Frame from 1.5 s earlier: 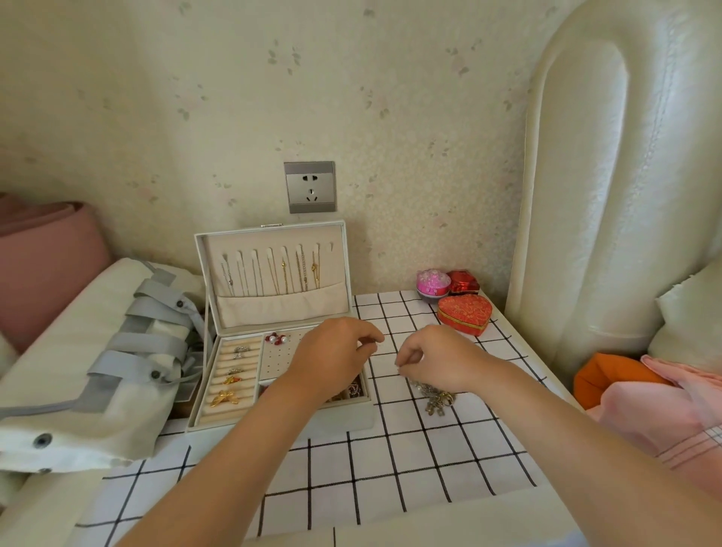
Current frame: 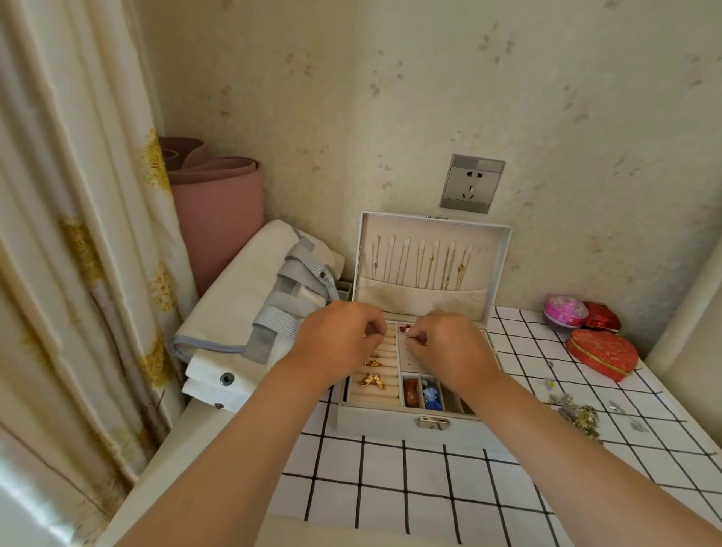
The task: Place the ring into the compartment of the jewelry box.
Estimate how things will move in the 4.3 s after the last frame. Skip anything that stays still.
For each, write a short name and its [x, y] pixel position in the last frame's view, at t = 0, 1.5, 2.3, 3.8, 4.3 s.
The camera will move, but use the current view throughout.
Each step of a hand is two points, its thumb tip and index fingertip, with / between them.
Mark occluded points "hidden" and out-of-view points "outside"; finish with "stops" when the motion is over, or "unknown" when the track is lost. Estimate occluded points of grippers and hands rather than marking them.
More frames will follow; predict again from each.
silver stud earring: hidden [417, 322] [407, 341] hidden [404, 343]
left hand: [381, 331]/[387, 329] [412, 317]/[422, 323] [399, 342]/[406, 336] [454, 347]/[451, 336] [573, 386]/[570, 380]
right hand: [411, 334]/[410, 346] [423, 321]/[418, 314] [418, 343]/[411, 341] [467, 335]/[459, 328] [579, 403]/[568, 395]

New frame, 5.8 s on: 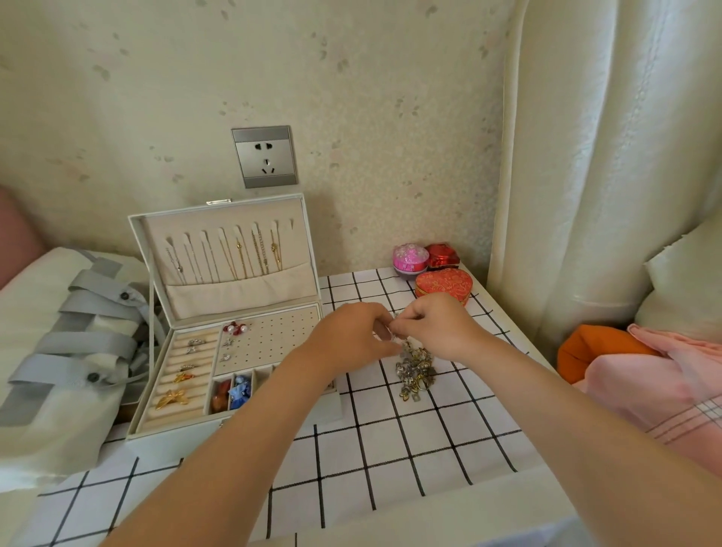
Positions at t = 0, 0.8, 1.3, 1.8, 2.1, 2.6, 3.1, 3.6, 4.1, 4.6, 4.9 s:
silver crystal earring: hidden [379, 336] [338, 326] [291, 316] [260, 309] [206, 298] [189, 311] hidden hidden hidden hidden
silver crystal earring: hidden hidden [376, 339] [308, 323] [276, 345] stops
left hand: [401, 347]/[397, 330] [376, 333]/[381, 327] [341, 325]/[347, 320] [286, 337]/[294, 329] [269, 318]/[278, 303] [217, 298]/[219, 293] [203, 313]/[209, 307] [215, 357]/[230, 349] [217, 355]/[229, 351] [220, 353]/[232, 342] [242, 349]/[254, 340]
right hand: [389, 326]/[392, 331] [397, 368]/[390, 362] [375, 334]/[379, 338] [302, 317]/[302, 315] [283, 317]/[279, 309] [219, 303]/[220, 288] [214, 311]/[211, 300] [240, 342]/[236, 341] [241, 342]/[240, 345] [248, 331]/[233, 331] [289, 317]/[272, 322]

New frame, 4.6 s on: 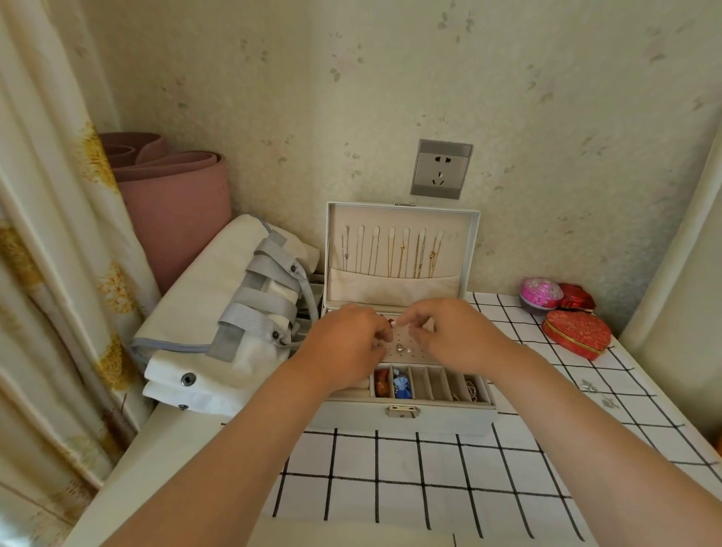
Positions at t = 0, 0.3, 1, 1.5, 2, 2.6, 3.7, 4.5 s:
silver crystal earring: [402, 348] [402, 348] [428, 347] [421, 327] [412, 306] [406, 311] [406, 349] [408, 351]
left hand: [385, 342]/[394, 334] [408, 344]/[415, 338] [410, 339]/[422, 325] [425, 334]/[430, 320] [423, 310]/[420, 305] [411, 309]/[411, 305] [403, 342]/[407, 337] [405, 341]/[412, 340]
right hand: [411, 328]/[395, 324] [445, 325]/[427, 325] [428, 337]/[421, 342] [421, 322]/[417, 327] [414, 304]/[409, 304] [407, 313]/[406, 304] [411, 349]/[410, 349] [409, 351]/[414, 352]

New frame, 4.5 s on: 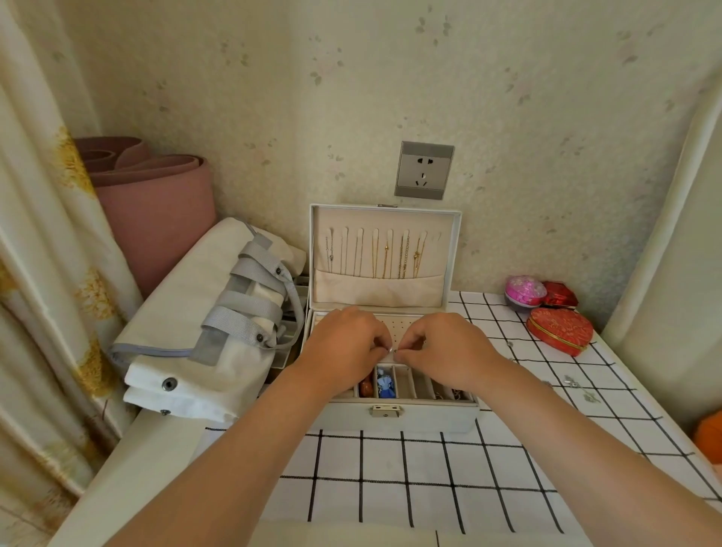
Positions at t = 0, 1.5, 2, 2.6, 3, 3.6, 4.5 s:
silver ring: hidden hidden [506, 360] [460, 335] [414, 347] [412, 360] [412, 372]
small silver ring: hidden hidden hidden [500, 355] [436, 362] [419, 363] [419, 376]
left hand: [389, 341]/[396, 340] [513, 374]/[507, 378] [509, 348]/[503, 348] [460, 326]/[467, 330] [414, 343]/[420, 343] [411, 353]/[418, 353] [409, 367]/[418, 366]
right hand: [393, 351]/[398, 351] [529, 382]/[516, 379] [508, 390]/[503, 389] [494, 345]/[495, 344] [434, 362]/[435, 362] [419, 363]/[413, 365] [415, 375]/[420, 382]

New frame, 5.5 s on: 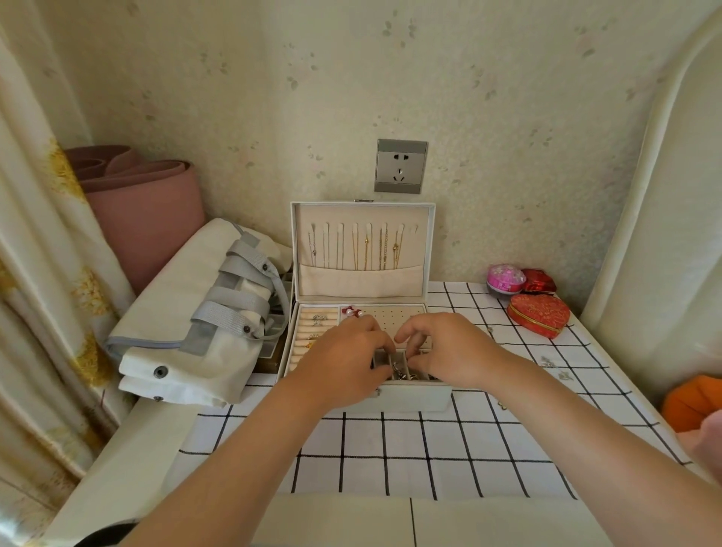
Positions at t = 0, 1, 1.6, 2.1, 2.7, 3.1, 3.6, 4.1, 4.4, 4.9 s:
gold ring: hidden hidden hidden hidden hidden [512, 367] [506, 346] [435, 316] [381, 310] [368, 303]
small gold earring: hidden hidden hidden hidden hidden hidden [519, 339] [455, 312] [409, 311] [389, 325]
left hand: [394, 365]/[401, 348] [516, 392]/[519, 387] [506, 376]/[513, 369] [539, 338]/[537, 328] [515, 360]/[514, 359] [506, 365]/[508, 366] [503, 340]/[509, 340] [432, 312]/[436, 313] [380, 306]/[387, 304] [368, 299]/[366, 299]
right hand: [410, 361]/[395, 344] [532, 400]/[519, 395] [530, 379]/[531, 371] [538, 324]/[531, 325] [524, 370]/[513, 365] [531, 358]/[531, 361] [523, 336]/[520, 336] [455, 305]/[452, 308] [407, 310]/[404, 312] [386, 299]/[379, 296]

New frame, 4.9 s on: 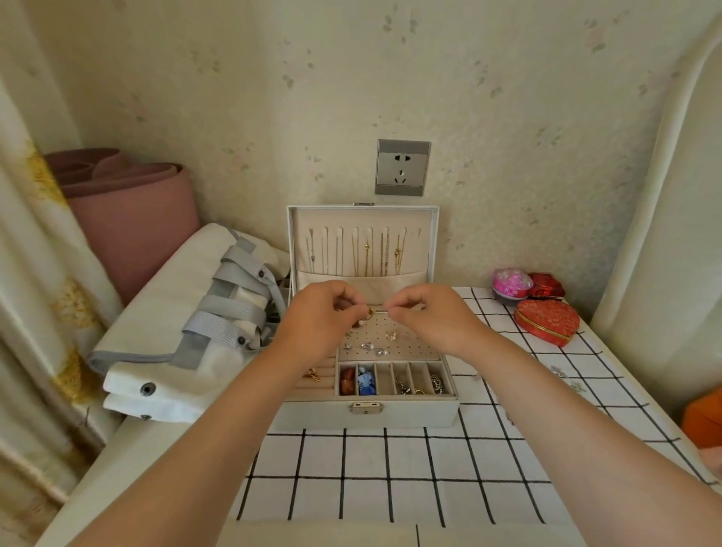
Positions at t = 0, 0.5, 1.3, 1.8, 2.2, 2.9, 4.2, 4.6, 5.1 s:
gold ring: [369, 312] [342, 294] [321, 307] [316, 320] hidden hidden hidden hidden hidden
small gold earring: [391, 335] hidden hidden hidden hidden [388, 335] [372, 283] [395, 278] [413, 309]
left hand: [369, 309]/[367, 308] [337, 297]/[340, 293] [302, 344]/[297, 297] [304, 339]/[297, 300] [301, 314]/[300, 285] [323, 327]/[331, 330] [374, 279]/[375, 284] [380, 297]/[384, 290] [397, 343]/[392, 315]
right hand: [388, 308]/[381, 305] [345, 297]/[343, 286] [324, 307]/[318, 297] [322, 313]/[309, 315] [340, 306]/[318, 296] [397, 332]/[382, 331] [376, 288]/[372, 281] [398, 281]/[393, 271] [417, 309]/[411, 306]

